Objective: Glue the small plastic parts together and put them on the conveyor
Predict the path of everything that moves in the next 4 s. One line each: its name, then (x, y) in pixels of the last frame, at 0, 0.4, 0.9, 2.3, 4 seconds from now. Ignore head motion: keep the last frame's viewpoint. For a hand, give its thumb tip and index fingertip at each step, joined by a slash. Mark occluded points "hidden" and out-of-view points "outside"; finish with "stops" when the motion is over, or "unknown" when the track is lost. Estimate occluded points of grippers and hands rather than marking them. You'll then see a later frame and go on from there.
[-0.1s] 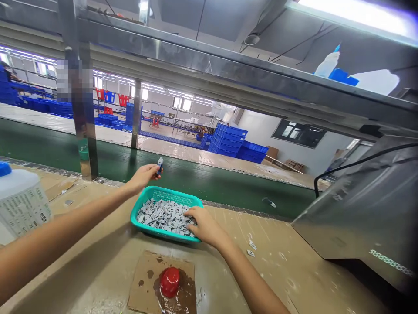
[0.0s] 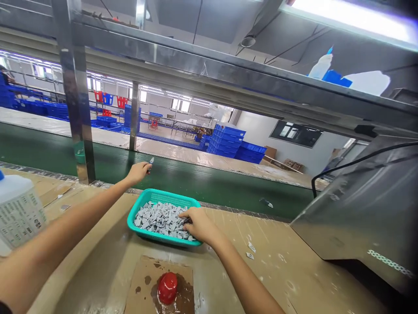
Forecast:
dark blue plastic part with grey tip: (150, 163) (138, 180) (132, 180) stops
dark blue plastic part with grey tip: (267, 203) (267, 203) (267, 203) (267, 203) (226, 197)
small flat grey plastic piece: hidden hidden (184, 218) (173, 278) (207, 278)
left hand: (155, 165)/(154, 167) (142, 179)/(140, 171) (189, 222)/(193, 218) (179, 220)/(184, 212) (230, 196)/(228, 193)
right hand: (185, 227)/(179, 222) (185, 216)/(182, 220) (187, 221)/(180, 213) (181, 282)/(173, 286) (215, 287)/(219, 294)

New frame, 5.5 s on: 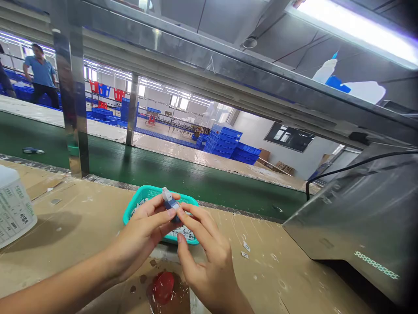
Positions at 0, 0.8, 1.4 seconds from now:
dark blue plastic part with grey tip: (170, 203) (174, 202) (160, 193)
left hand: (178, 207)/(181, 200) (179, 205)/(184, 203) (163, 190)/(167, 194)

